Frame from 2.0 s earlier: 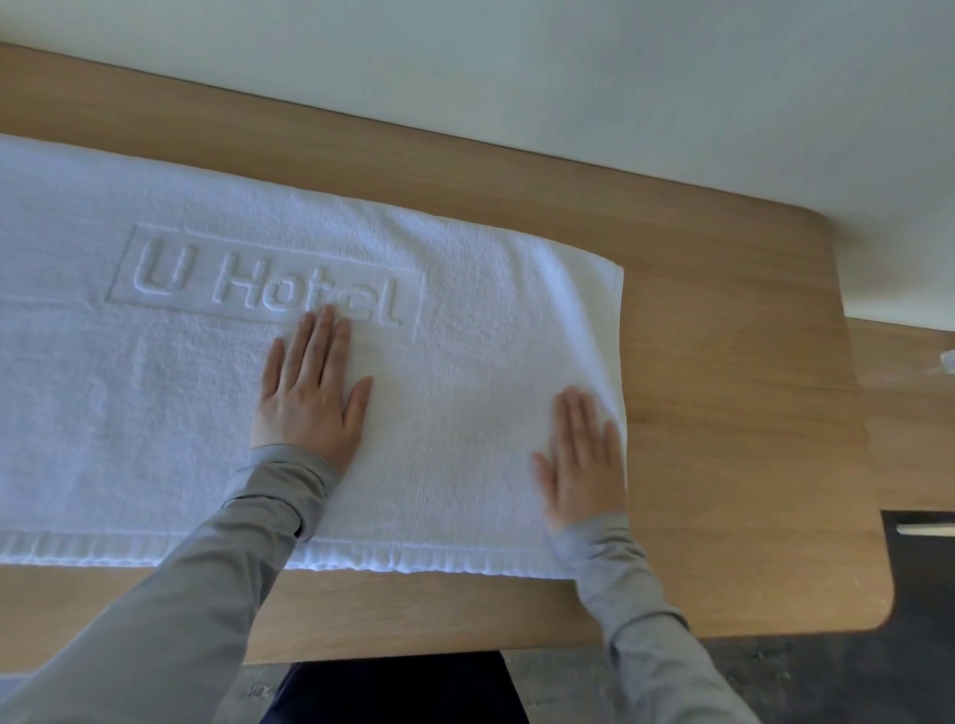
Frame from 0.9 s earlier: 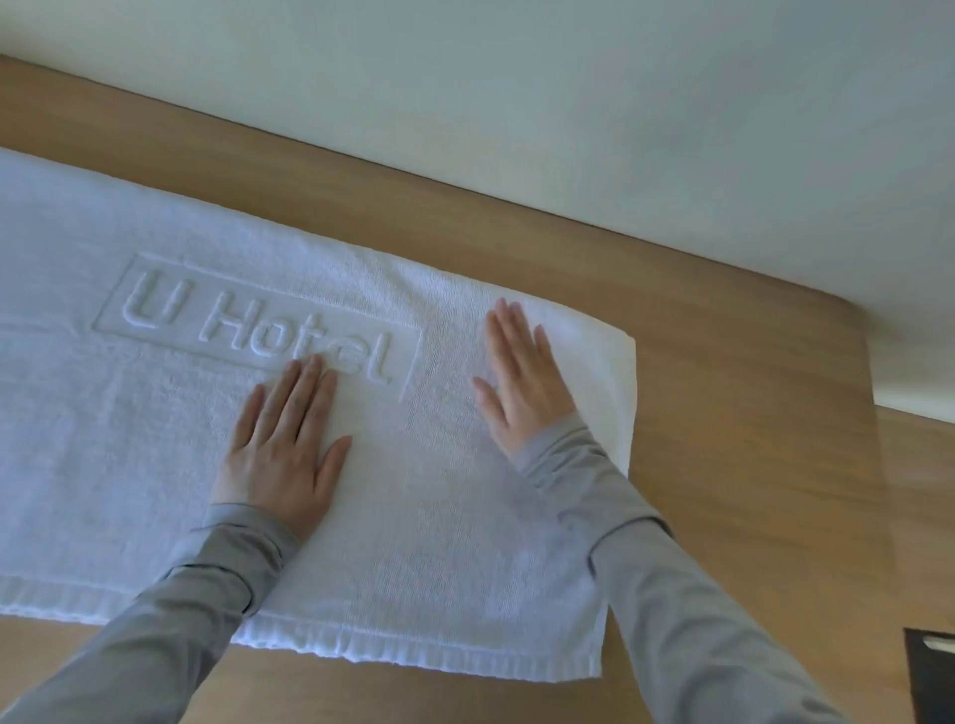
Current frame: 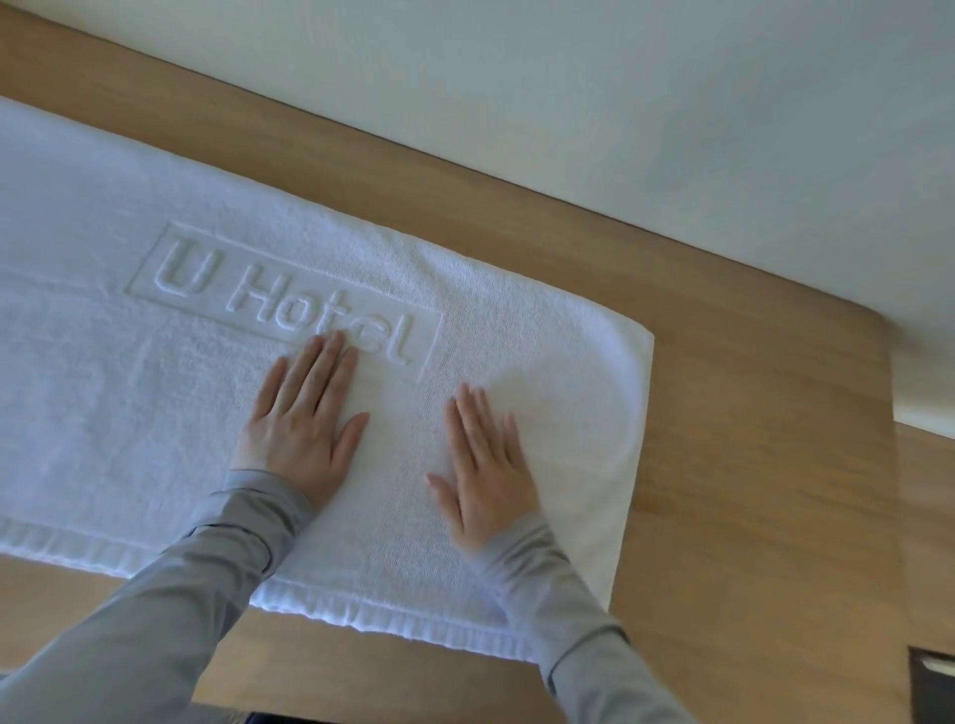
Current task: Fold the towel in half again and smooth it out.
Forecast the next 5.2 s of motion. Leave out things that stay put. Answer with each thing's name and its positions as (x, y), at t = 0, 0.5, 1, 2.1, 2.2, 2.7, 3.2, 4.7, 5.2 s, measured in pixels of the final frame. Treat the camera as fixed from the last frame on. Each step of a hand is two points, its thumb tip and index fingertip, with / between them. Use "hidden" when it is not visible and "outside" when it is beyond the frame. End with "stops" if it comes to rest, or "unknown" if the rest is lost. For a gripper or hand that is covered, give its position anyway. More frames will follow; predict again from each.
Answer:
white U Hotel towel: (261, 396) (261, 386) (266, 389) (288, 418) (281, 416) (288, 419) (303, 429) (306, 426) (315, 428)
left hand: (360, 406)/(342, 348) (361, 409)/(343, 348) (362, 411)/(344, 351) (493, 474)/(435, 422) (495, 496)/(422, 450) (567, 587)/(495, 557) (545, 608)/(504, 650) (578, 635)/(537, 666) (556, 608)/(562, 645)
right hand: (433, 461)/(457, 397) (509, 500)/(551, 447) (555, 558)/(592, 507) (612, 352)/(615, 300) (614, 344)/(613, 298) (607, 356)/(610, 306) (621, 335)/(628, 325) (635, 357)/(640, 321) (607, 325)/(617, 303)

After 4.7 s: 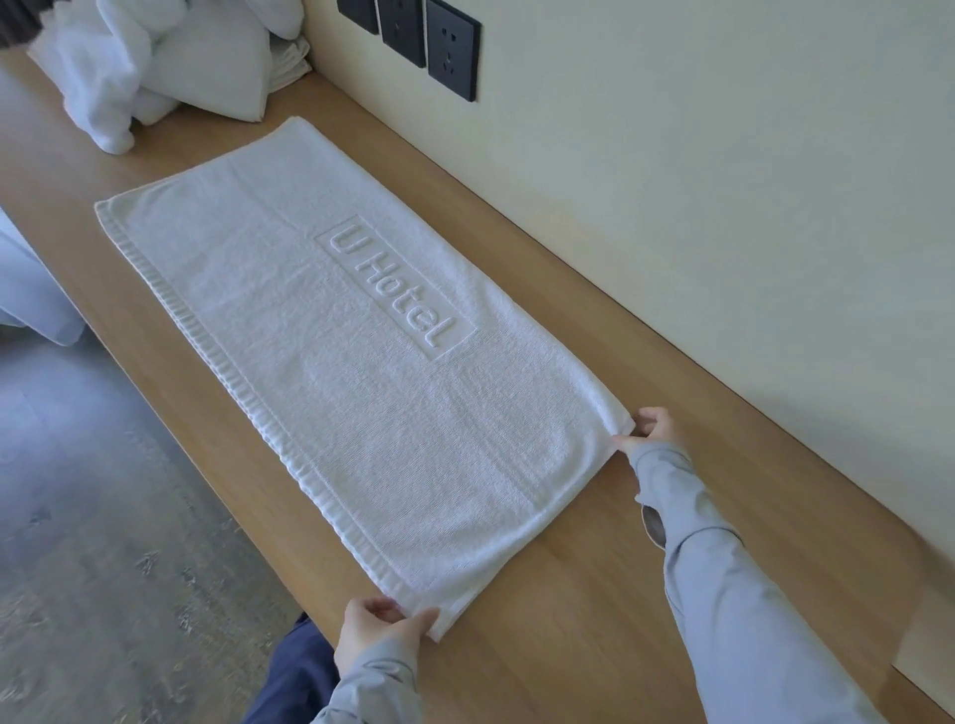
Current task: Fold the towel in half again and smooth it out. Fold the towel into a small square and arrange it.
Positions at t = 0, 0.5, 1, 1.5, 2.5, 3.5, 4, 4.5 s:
white U Hotel towel: (351, 340) (354, 344) (361, 357) (286, 282) (245, 237) (235, 211) (221, 198) (240, 217)
left hand: (438, 606)/(395, 609) (433, 568)/(419, 592) (446, 573)/(429, 577) (189, 359)/(219, 351) (126, 214)/(131, 234) (172, 153)/(178, 196) (150, 154)/(162, 196) (156, 156)/(154, 197)
right hand: (614, 435)/(636, 413) (597, 395)/(622, 390) (640, 393)/(647, 397) (527, 199)/(524, 175) (315, 110)/(320, 119) (237, 139)/(263, 147) (213, 116)/(259, 139) (255, 159)/(276, 152)

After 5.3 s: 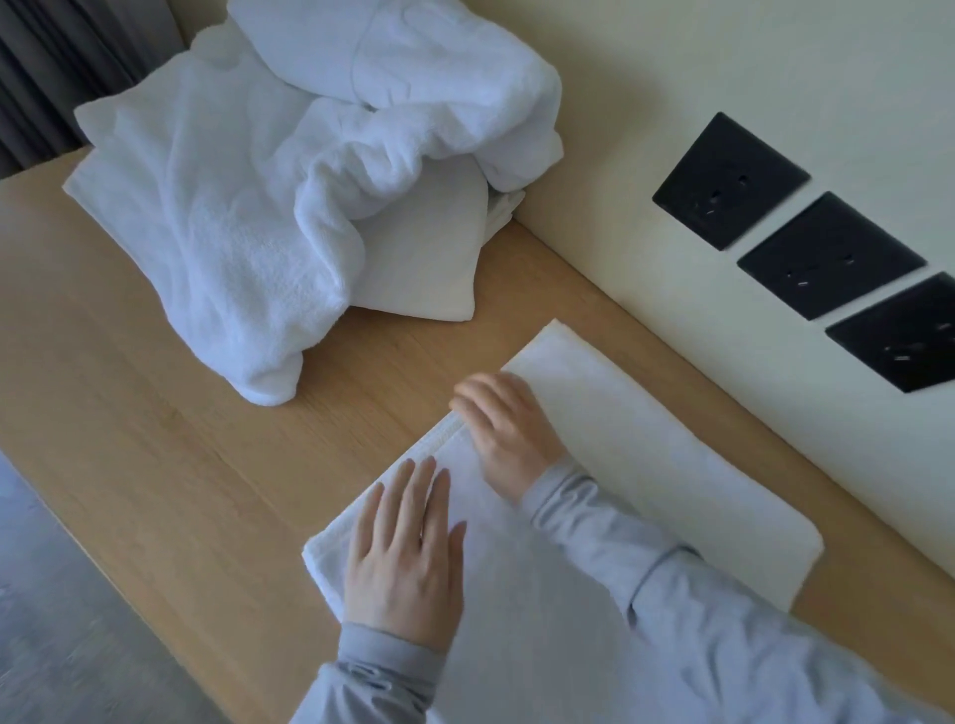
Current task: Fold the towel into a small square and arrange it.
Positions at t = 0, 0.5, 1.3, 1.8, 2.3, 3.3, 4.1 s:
white U Hotel towel: (560, 552) (548, 547) (562, 573) (556, 565) (567, 568) (571, 586) (577, 597)
left hand: (449, 515)/(432, 480) (465, 546)/(426, 481) (468, 549)/(426, 477) outside/(573, 647) outside/(575, 631) (563, 702)/(483, 621) (462, 656)/(455, 707)
right hand: (489, 408)/(464, 398) (564, 377)/(558, 336) (704, 477)/(723, 433) (618, 660)/(599, 590) (780, 532)/(790, 504) (650, 488)/(648, 434) (650, 435)/(683, 443)

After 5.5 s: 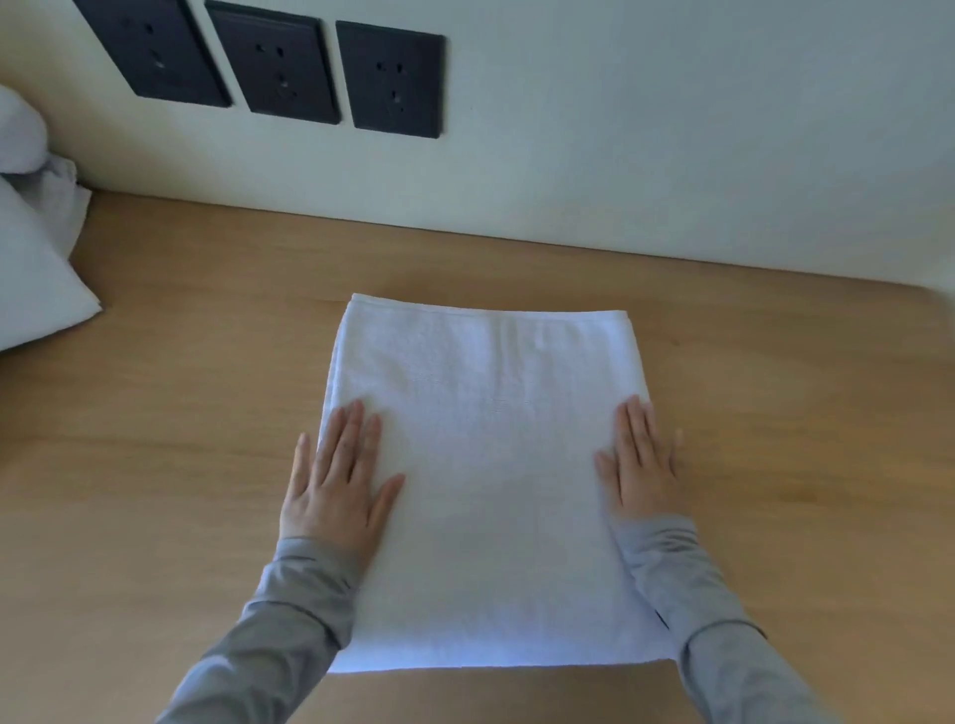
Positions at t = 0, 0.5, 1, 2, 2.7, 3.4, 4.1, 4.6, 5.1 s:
white U Hotel towel: (489, 478) (491, 482) (492, 477) (507, 487) (486, 415) stops
left hand: (396, 465)/(365, 420) (415, 362)/(392, 311) (462, 489)/(427, 418) (310, 623)/(341, 549) (360, 325)/(330, 361) (527, 417)/(516, 358) (321, 358)/(297, 354) (339, 333)/(318, 319) (352, 323)/(335, 340)
right hand: (607, 449)/(625, 405) (581, 367)/(595, 327) (548, 480)/(559, 425) (695, 578)/(679, 526) (609, 326)/(622, 347) (519, 389)/(516, 361) (637, 363)/(659, 347) (633, 338)/(649, 362) (641, 337)/(645, 352)

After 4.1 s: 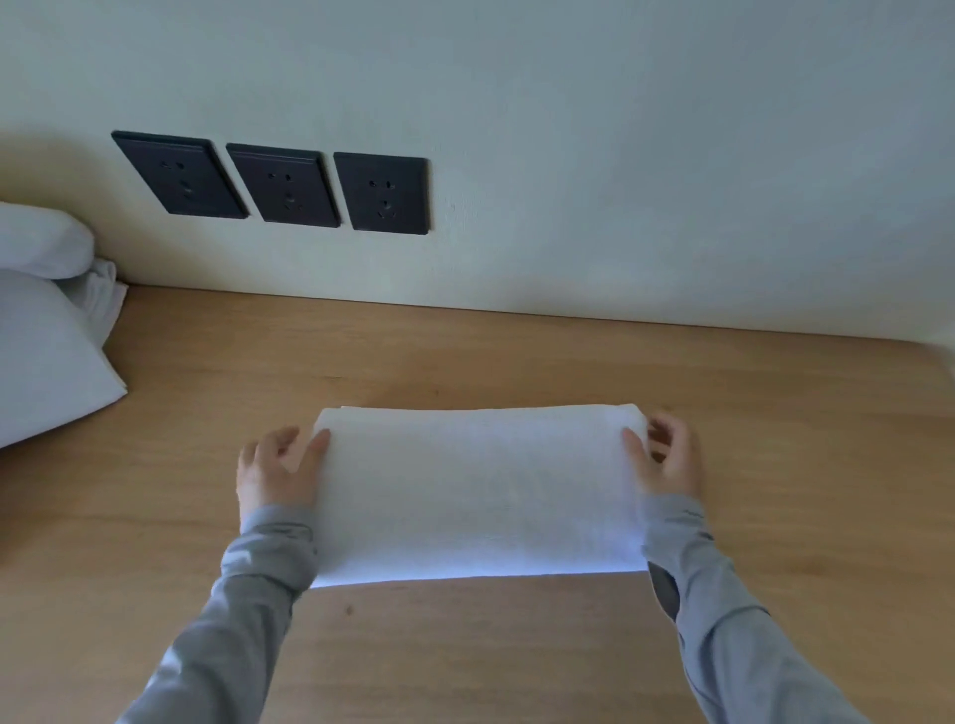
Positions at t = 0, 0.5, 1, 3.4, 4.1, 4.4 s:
white U Hotel towel: (480, 490) (476, 490) (476, 481) hidden hidden (870, 397)
left hand: (319, 436)/(298, 431) (337, 411)/(319, 397) (350, 400)/(334, 417) unknown
right hand: (622, 433)/(644, 416) (619, 407)/(634, 432) (627, 406)/(633, 420) unknown

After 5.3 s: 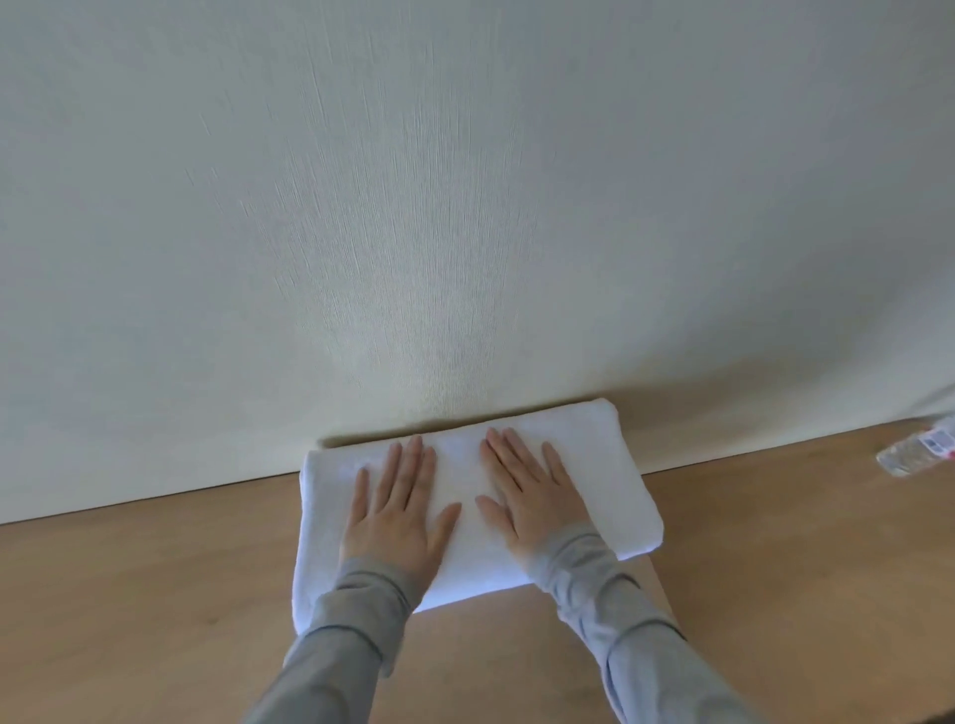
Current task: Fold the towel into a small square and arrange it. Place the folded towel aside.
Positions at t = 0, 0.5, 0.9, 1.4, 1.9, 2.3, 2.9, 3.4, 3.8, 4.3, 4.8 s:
white U Hotel towel: (469, 511) (470, 510) (472, 512) (468, 515) (490, 524) (490, 524) hidden hidden hidden hidden hidden
left hand: (448, 503)/(421, 438) (316, 478)/(295, 488) (313, 476)/(309, 496) (307, 516)/(302, 554) (123, 543)/(57, 468) unknown
right hand: (483, 491)/(485, 435) (604, 437)/(623, 433) (605, 430)/(613, 445) (617, 455)/(633, 470) (330, 467)/(362, 403) outside unknown

